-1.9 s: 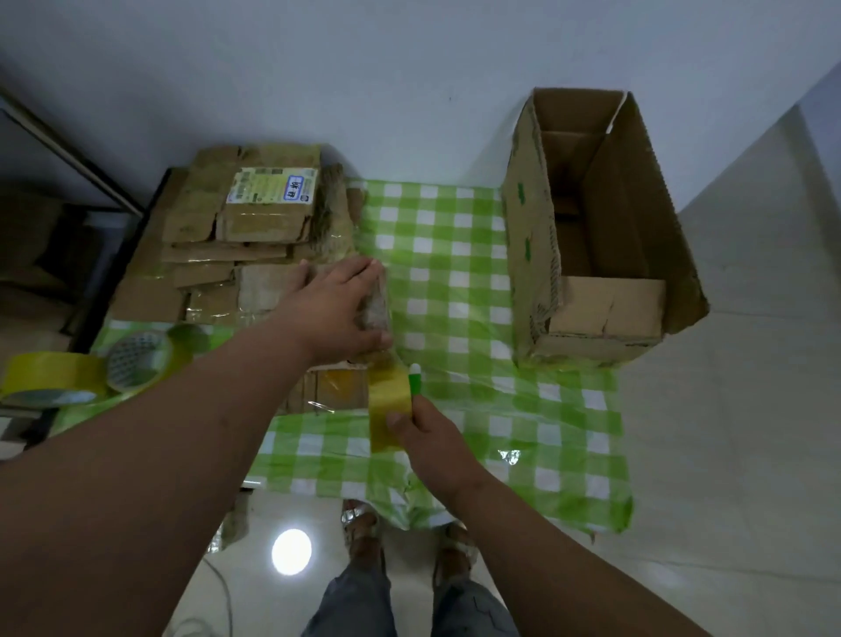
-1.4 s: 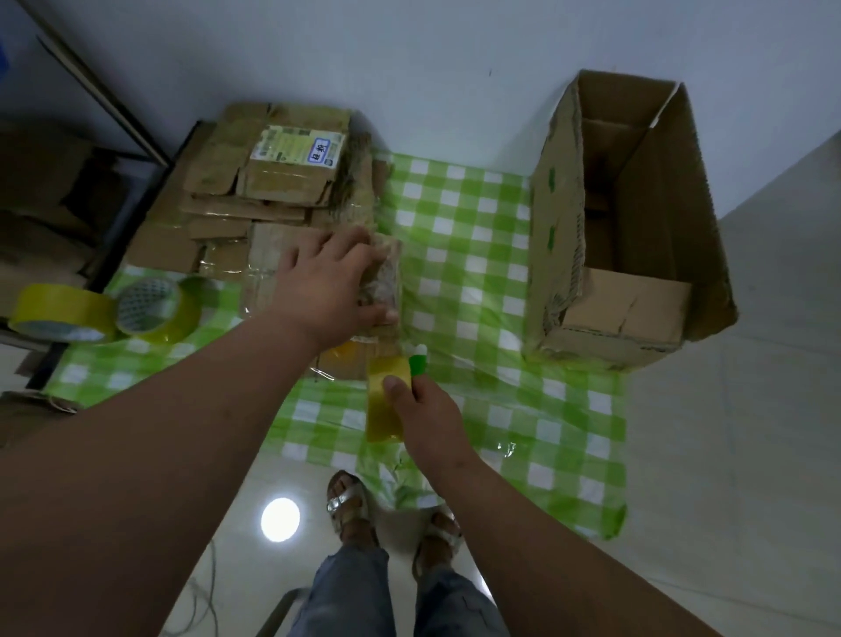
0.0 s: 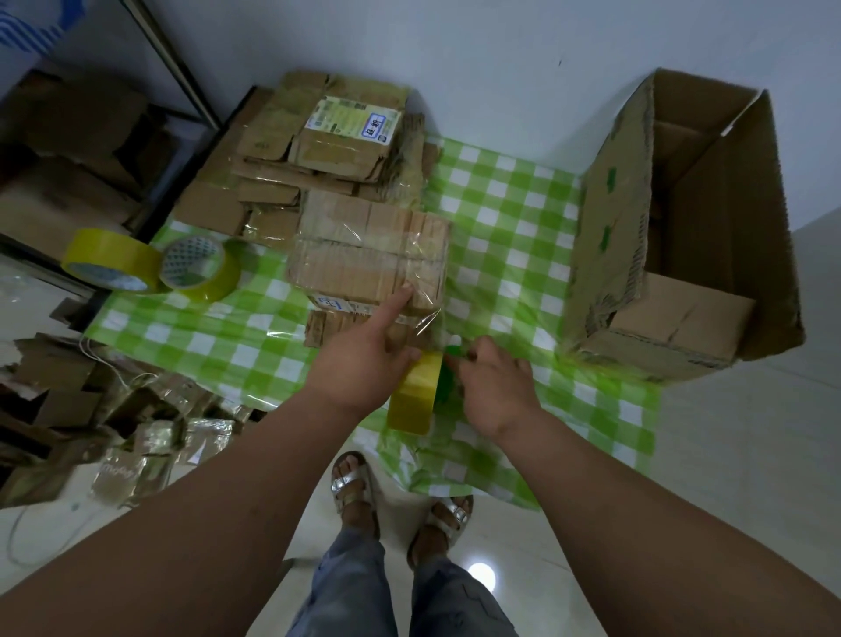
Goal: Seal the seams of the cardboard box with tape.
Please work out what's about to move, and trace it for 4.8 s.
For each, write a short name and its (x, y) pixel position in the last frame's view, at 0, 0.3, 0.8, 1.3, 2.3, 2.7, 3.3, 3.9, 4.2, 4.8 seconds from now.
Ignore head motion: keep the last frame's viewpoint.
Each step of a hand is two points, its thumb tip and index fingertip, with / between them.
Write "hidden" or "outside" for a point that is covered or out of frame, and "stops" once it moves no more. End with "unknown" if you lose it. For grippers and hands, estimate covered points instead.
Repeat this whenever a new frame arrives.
yellow packing tape roll: (415, 391) (413, 390) (420, 391) (423, 392) (419, 391) (420, 393) (408, 395) (400, 392) (398, 390) (437, 393)
green utility knife: (448, 380) (461, 400) (501, 374) (485, 361) (457, 343) (451, 338) (472, 364) (496, 377) stops
left hand: (415, 345)/(406, 279) (411, 348)/(409, 280) (413, 354)/(410, 281) (421, 354)/(392, 315) (417, 349)/(402, 306) (415, 343)/(404, 304) (407, 339)/(400, 307) (398, 325)/(394, 307) (429, 315)/(437, 259) (423, 316)/(433, 257)
right hand: (464, 386)/(440, 353) (486, 392)/(471, 374) (502, 391)/(500, 377) (481, 365)/(489, 371) (444, 341)/(458, 342) (444, 334)/(455, 336) (477, 378)/(482, 350) (423, 340)/(420, 351) (419, 335)/(418, 350) (457, 343)/(453, 355)

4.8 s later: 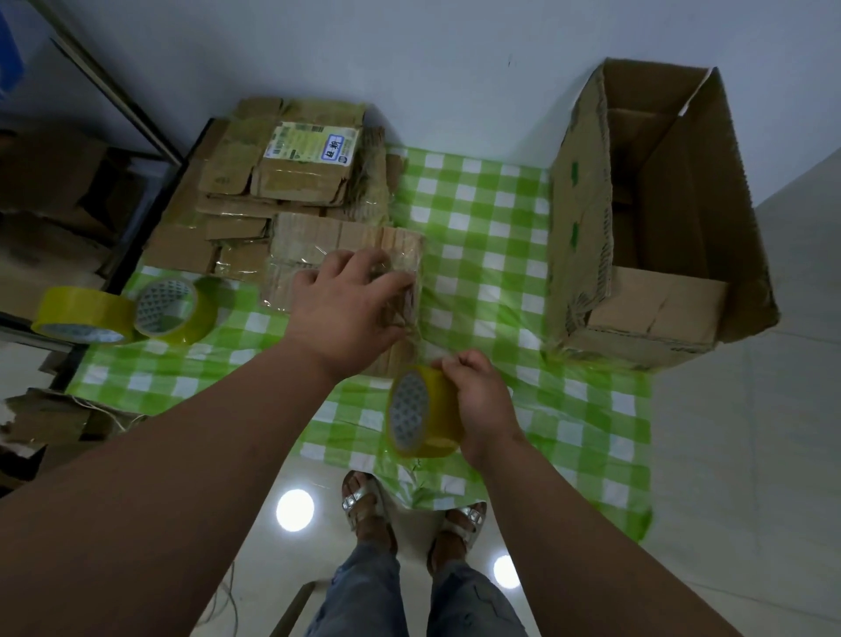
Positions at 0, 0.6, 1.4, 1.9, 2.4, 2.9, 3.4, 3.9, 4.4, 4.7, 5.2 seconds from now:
yellow packing tape roll: (424, 411) (423, 387) (425, 377) (452, 365) (444, 398) (413, 421) (382, 434) (347, 432) (284, 415) (250, 386) (244, 334)
left hand: (401, 335)/(404, 275) (390, 341)/(398, 277) (401, 319)/(405, 234) (415, 276)/(408, 217) (433, 304)/(412, 301) (398, 361)/(388, 364) (355, 382)/(345, 385) (324, 377)/(321, 382) (251, 379)/(254, 369) (216, 361)/(212, 363) (195, 316)/(194, 317)
right hand: (439, 358)/(435, 371) (427, 328)/(421, 341) (427, 322)/(428, 339) (448, 303)/(454, 310) (430, 334)/(441, 347) (393, 351)/(390, 366) (385, 377)/(384, 329) (352, 371)/(328, 376) (263, 365)/(250, 378) (228, 352)/(215, 364) (200, 344)/(214, 328)

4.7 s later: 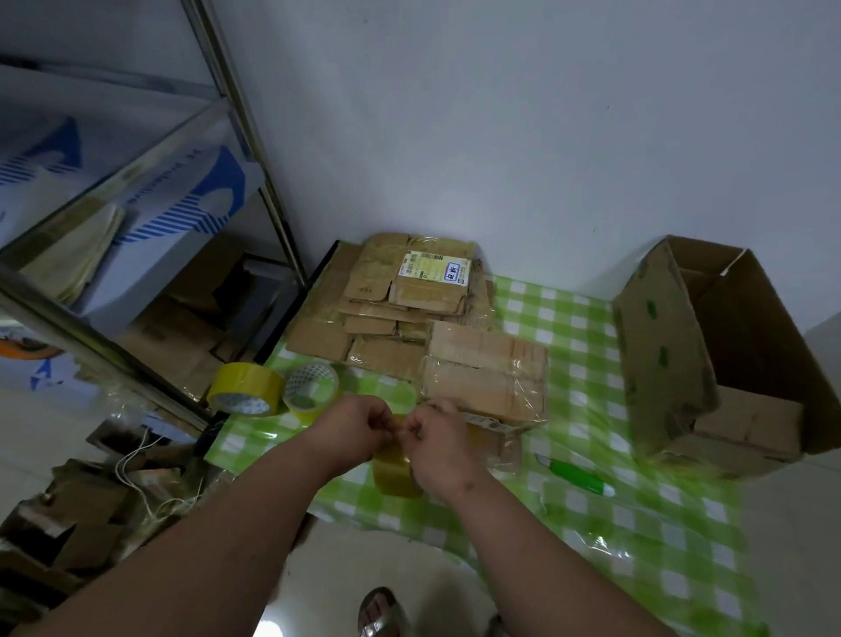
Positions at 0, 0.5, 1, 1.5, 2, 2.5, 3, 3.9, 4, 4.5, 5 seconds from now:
yellow packing tape roll: (397, 462) (383, 419) (390, 449) stops
small taped brown cardboard box: (484, 380) (484, 380) (484, 380) (475, 389) (475, 381) (473, 384) (469, 386) (470, 392) (470, 391) (496, 382) (538, 343)
left hand: (389, 435)/(391, 436) (355, 397)/(356, 397) (373, 369)/(370, 380) (437, 341)/(419, 326) (436, 331)/(428, 322) (437, 332)/(435, 338) (429, 337)/(432, 355) (430, 345)/(433, 350) (430, 346)/(435, 353) (456, 293)/(456, 333) (484, 331)/(517, 303)
right hand: (399, 428)/(399, 437) (371, 420)/(377, 407) (399, 449)/(402, 457) (518, 371)/(556, 348) (523, 355)/(539, 343) (523, 352)/(521, 351) (521, 365)/(531, 366) (525, 366)/(527, 359) (524, 367)/(515, 369) (572, 347)/(532, 358) (590, 365)/(571, 356)

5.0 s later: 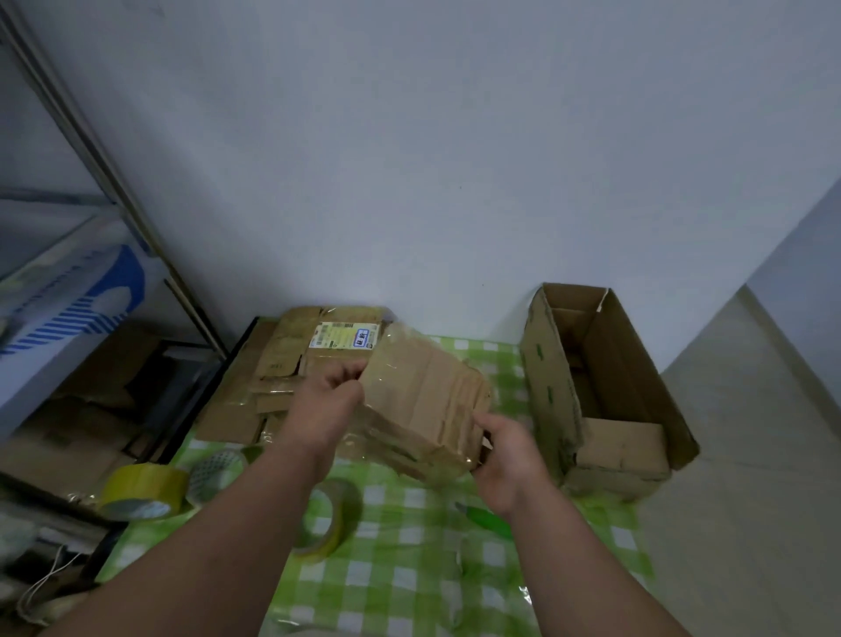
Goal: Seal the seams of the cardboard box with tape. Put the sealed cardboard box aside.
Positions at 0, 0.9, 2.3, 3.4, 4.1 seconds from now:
small taped brown cardboard box: (420, 403) (433, 383) (494, 348) (503, 354) (503, 355)
left hand: (358, 402)/(383, 372) (384, 366)/(374, 361) (486, 351)/(466, 332) (480, 375)/(492, 333) (388, 377)/(398, 338)
right hand: (470, 418)/(456, 410) (477, 409)/(499, 373) (494, 378)/(540, 351) (505, 412)/(554, 360) (437, 429)/(433, 408)

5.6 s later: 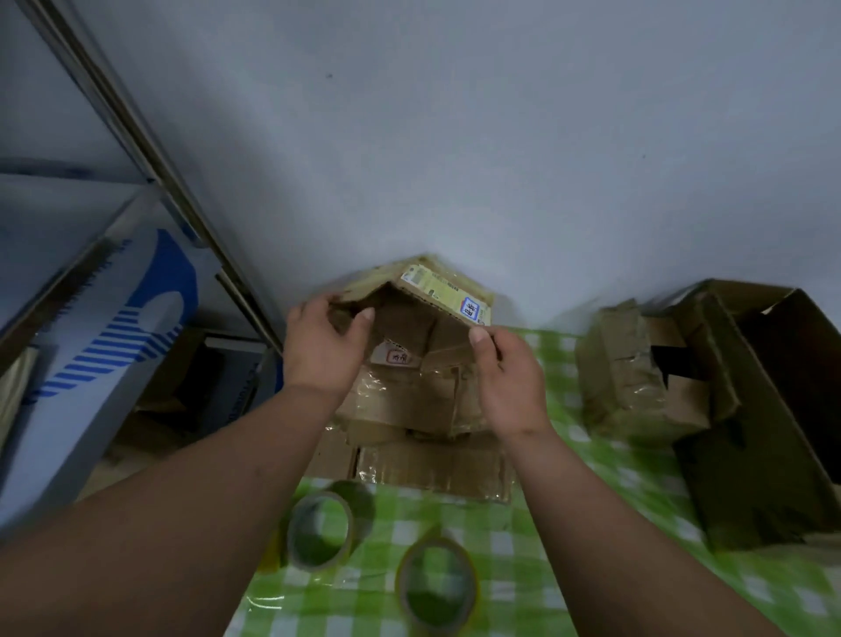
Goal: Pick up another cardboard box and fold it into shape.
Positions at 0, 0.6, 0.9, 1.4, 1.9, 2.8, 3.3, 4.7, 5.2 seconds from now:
small cardboard box with yellow label: (407, 309) (530, 328) (520, 338) (551, 411) (594, 519) (579, 539) (577, 534) (562, 531) (575, 546)
left hand: (365, 308)/(339, 292) (493, 270)/(517, 285) (485, 306)/(452, 264) (510, 346)/(509, 356) (548, 443)/(541, 468) (562, 527)/(555, 532) (602, 599)/(556, 526) (543, 532)/(530, 476) (459, 531)/(449, 489)
right hand: (476, 330)/(466, 343) (560, 349)/(552, 331) (582, 353)/(567, 359) (618, 414)/(615, 420) (679, 489)/(665, 498) (623, 553)/(641, 511) (635, 525)/(624, 506) (618, 548)/(612, 485) (617, 542)/(615, 480)

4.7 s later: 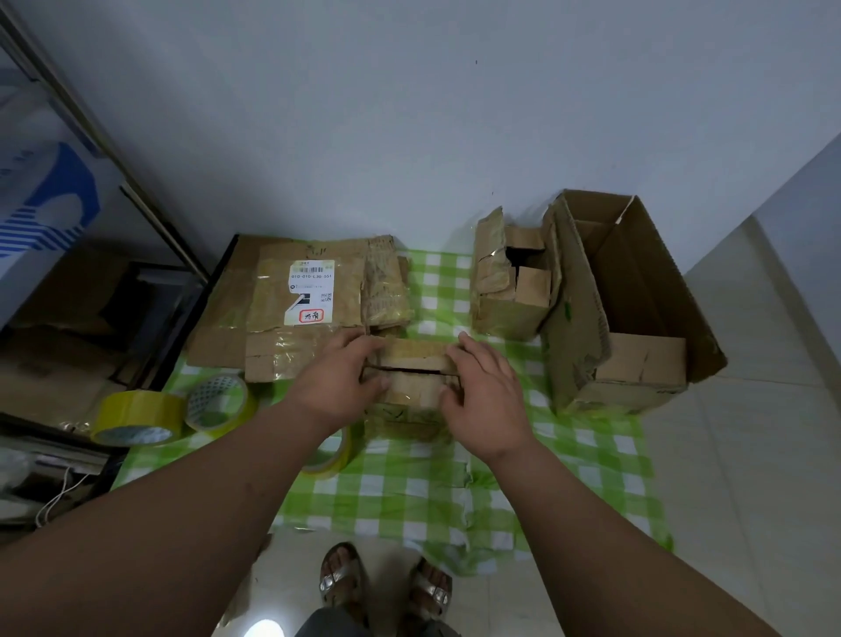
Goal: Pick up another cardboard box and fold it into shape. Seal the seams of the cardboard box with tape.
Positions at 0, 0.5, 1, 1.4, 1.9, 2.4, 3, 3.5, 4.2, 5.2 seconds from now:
yellow packing tape roll: (323, 447) (323, 447) (323, 447) (323, 447) (307, 472) (315, 460) (392, 438) (512, 399) (480, 373) (500, 362)
left hand: (387, 377)/(384, 339) (320, 381)/(318, 353) (296, 430)/(290, 390) (288, 446)/(291, 409) (283, 457)/(266, 465) (264, 463)/(271, 448) (330, 415)/(340, 420) (384, 359)/(388, 361) (370, 346)/(370, 354) (349, 349)/(346, 340)
right hand: (444, 384)/(449, 343) (433, 371)/(442, 331) (461, 387)/(476, 361) (447, 472)/(453, 457) (312, 509)/(313, 486) (302, 480)/(305, 482) (400, 474)/(412, 479) (530, 380)/(561, 409) (470, 342)/(490, 358) (465, 339)/(491, 348)

